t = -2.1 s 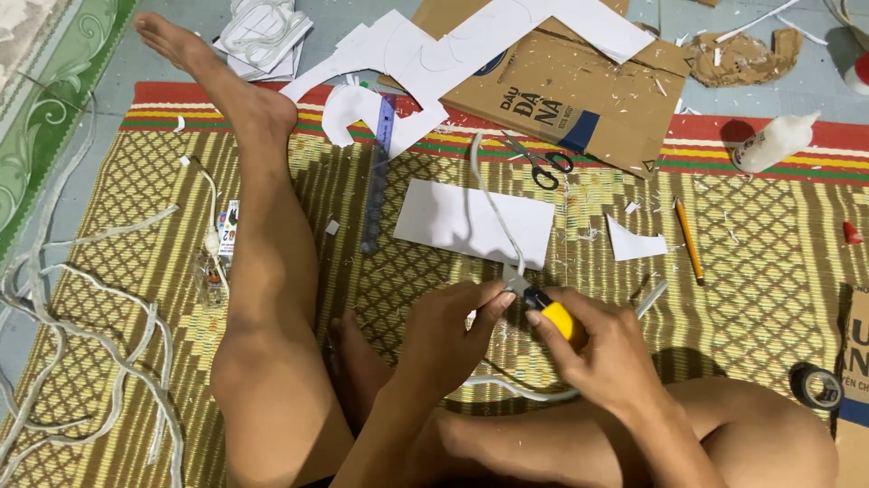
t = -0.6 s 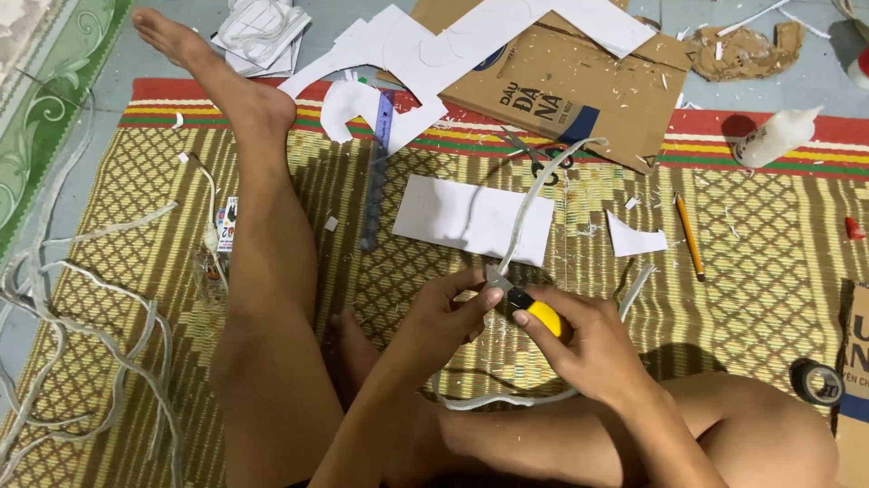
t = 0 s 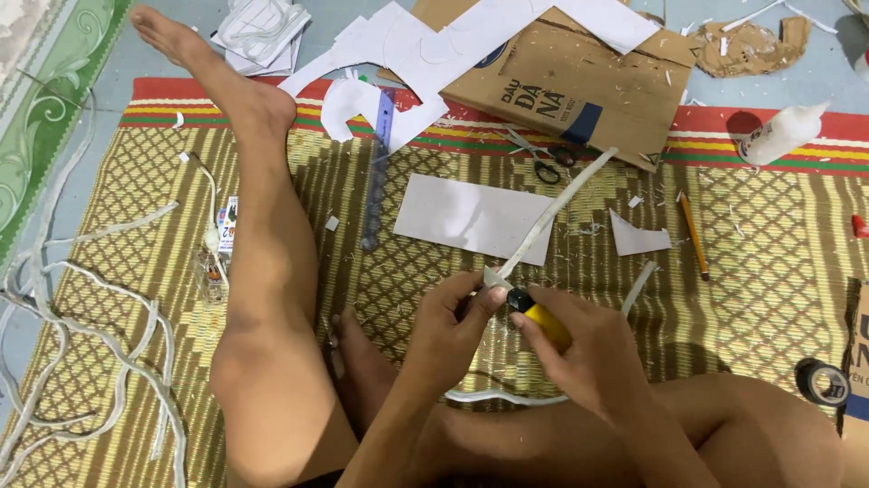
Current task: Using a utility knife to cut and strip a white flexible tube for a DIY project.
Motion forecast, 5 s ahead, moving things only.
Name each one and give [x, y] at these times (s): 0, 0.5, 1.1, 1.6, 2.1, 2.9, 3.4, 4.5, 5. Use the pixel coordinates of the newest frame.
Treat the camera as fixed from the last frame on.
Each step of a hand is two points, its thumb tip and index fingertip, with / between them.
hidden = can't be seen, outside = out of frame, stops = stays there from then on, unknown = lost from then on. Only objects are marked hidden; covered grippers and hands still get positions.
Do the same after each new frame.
yellow and black utility knife: [538, 316] [537, 316] [535, 316] [536, 315] [537, 312] [537, 313] [536, 314] [604, 278] [557, 295]
white flexible tube: [500, 277] [502, 274] [502, 277] [501, 275] [481, 294] [479, 294] [502, 274] [516, 295] [523, 308]
left hand: [500, 293]/[505, 297] [502, 291]/[507, 291] [500, 307]/[500, 315] [498, 302]/[501, 307] [499, 293]/[503, 300] [496, 298]/[505, 298] [497, 295]/[502, 315] [496, 309]/[512, 299] [495, 267]/[503, 258]
right hand: [523, 325]/[530, 291] [520, 325]/[531, 292] [521, 322]/[532, 293] [525, 321]/[534, 291] [523, 315]/[537, 287] [523, 320]/[535, 288] [523, 320]/[532, 291] [577, 269]/[562, 252] [528, 289]/[533, 315]

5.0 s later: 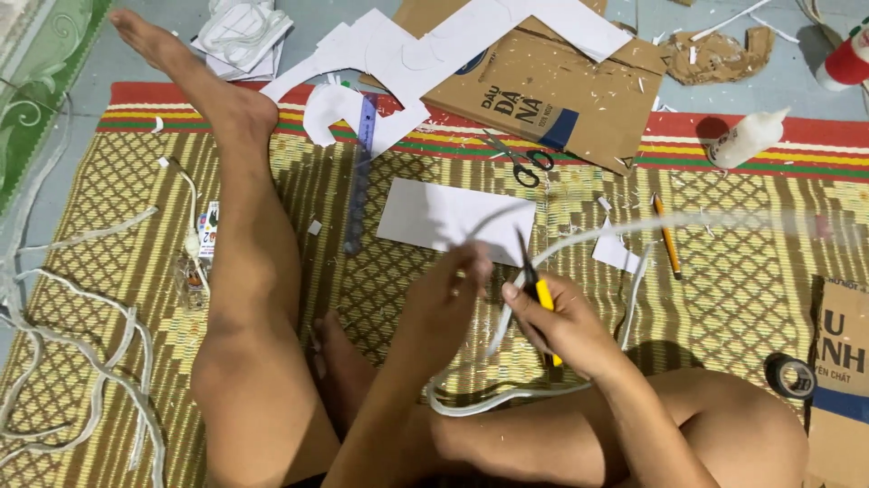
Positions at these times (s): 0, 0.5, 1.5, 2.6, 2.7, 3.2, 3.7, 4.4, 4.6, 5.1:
yellow and black utility knife: [540, 296] [527, 315] [602, 271] [529, 299] [528, 298] [525, 298] [528, 299] [521, 301] stops
white flexible tube: [508, 309] [485, 306] [510, 212] [519, 216] [518, 215] [519, 216] [523, 231] stops
left hand: [480, 268]/[488, 260] [460, 261]/[468, 263] [486, 271]/[506, 271] [482, 281]/[496, 297] [482, 282]/[492, 299] [484, 277]/[489, 288] [486, 281]/[494, 246] [485, 281]/[499, 263] [488, 280]/[497, 280] [485, 278]/[495, 297]
right hand: [513, 290]/[518, 315] [507, 314]/[489, 302] [559, 261]/[560, 253] [521, 309]/[509, 276] [521, 308]/[510, 274] [522, 300]/[516, 268] [521, 304]/[515, 272] stops

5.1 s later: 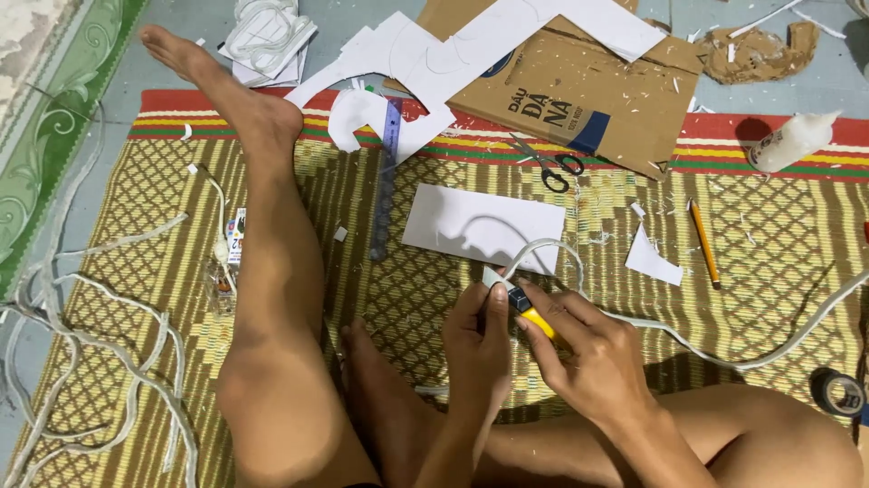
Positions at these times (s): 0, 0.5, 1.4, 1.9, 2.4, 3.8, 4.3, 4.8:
yellow and black utility knife: [534, 317] [531, 316] [552, 310] [550, 312] [544, 313] [539, 305] [556, 292] [551, 309]
left hand: [500, 293]/[510, 314] [500, 292]/[512, 313] [508, 300]/[522, 281] [510, 296]/[521, 267] [507, 294]/[520, 270] [509, 277]/[523, 296] [491, 278]/[513, 260] [516, 299]/[528, 278]
right hand: [532, 323]/[527, 286] [528, 321]/[526, 286] [539, 311]/[535, 280] [538, 313]/[538, 286] [535, 312]/[534, 283] [530, 298]/[535, 271] [547, 287]/[548, 261] [539, 307]/[536, 275]

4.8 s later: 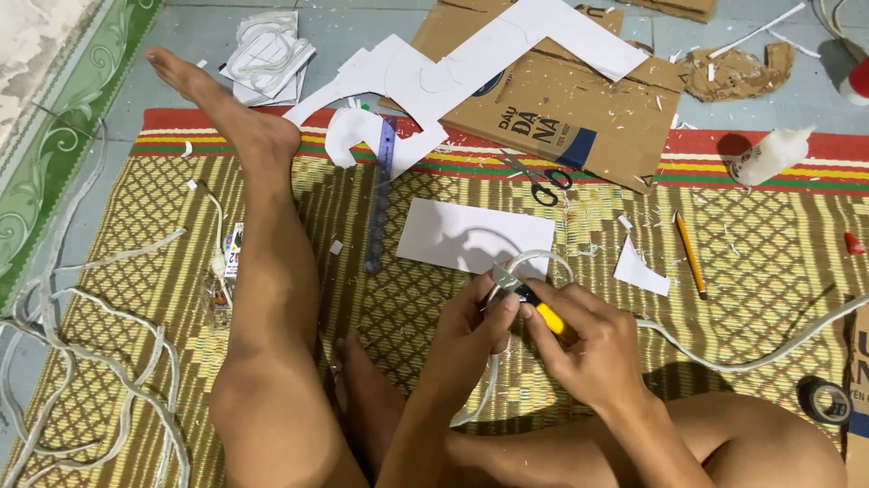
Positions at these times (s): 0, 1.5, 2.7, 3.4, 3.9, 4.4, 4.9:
white flexible tube: [536, 253] [533, 275] stops

